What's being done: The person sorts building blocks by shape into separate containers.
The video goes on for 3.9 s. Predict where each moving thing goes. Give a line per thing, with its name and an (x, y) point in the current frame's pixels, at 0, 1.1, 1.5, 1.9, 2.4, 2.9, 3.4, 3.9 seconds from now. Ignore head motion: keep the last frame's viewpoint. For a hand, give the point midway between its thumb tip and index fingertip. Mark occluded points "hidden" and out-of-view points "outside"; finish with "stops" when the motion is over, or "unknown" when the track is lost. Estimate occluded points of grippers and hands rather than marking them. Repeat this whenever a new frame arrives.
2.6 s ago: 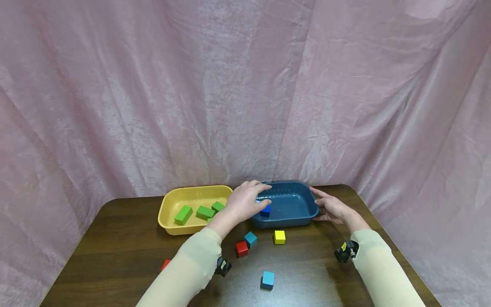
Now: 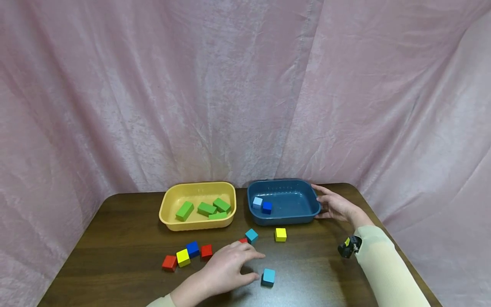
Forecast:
teal cube: (268, 277) (268, 277) (268, 277) (269, 278) (271, 269) (267, 245) (258, 214) (256, 198)
left hand: (260, 266) (267, 277) (268, 277) (268, 278) (269, 269) (265, 245) (256, 216) (255, 198)

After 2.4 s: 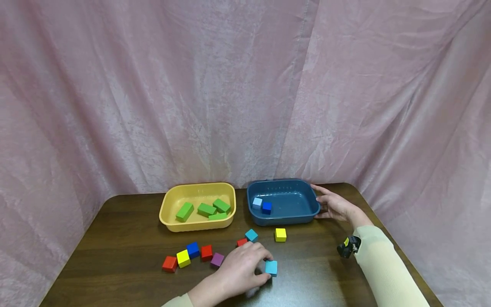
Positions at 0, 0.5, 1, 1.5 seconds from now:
teal cube: (271, 269) (267, 245) (258, 214) (256, 198)
left hand: (269, 268) (264, 245) (256, 215) (254, 198)

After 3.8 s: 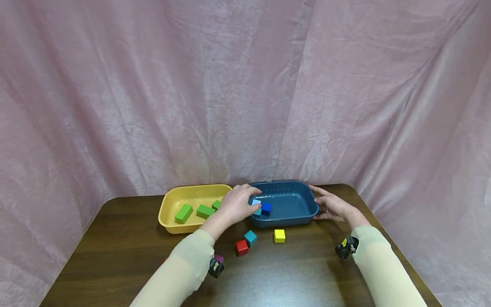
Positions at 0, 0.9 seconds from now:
left hand: (259, 199) (246, 205)

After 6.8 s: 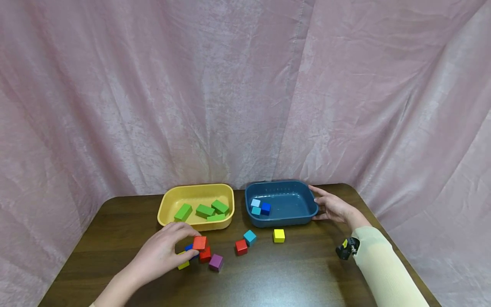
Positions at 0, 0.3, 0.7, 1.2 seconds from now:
orange-red cube: (199, 244) (212, 233) (225, 224) (240, 213)
left hand: (197, 244) (210, 234) (221, 226) (236, 213)

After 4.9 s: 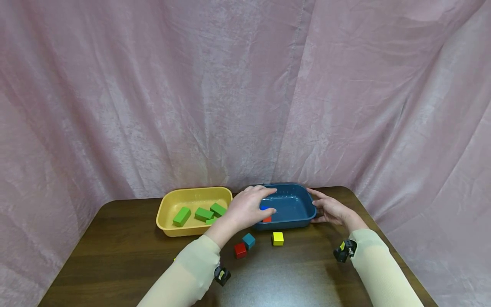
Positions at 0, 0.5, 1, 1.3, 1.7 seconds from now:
left hand: (274, 200) (275, 203) (266, 205) (257, 206) (236, 212)

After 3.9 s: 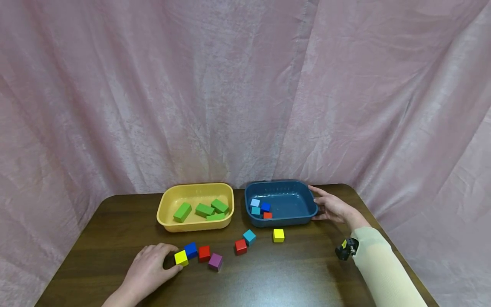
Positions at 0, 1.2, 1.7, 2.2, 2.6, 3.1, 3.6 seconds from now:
yellow cube: (181, 258) (181, 259) (179, 258) (184, 253) (191, 247) (204, 236) (217, 228)
left hand: (179, 258) (179, 259) (178, 259) (182, 254) (188, 248) (202, 238) (213, 229)

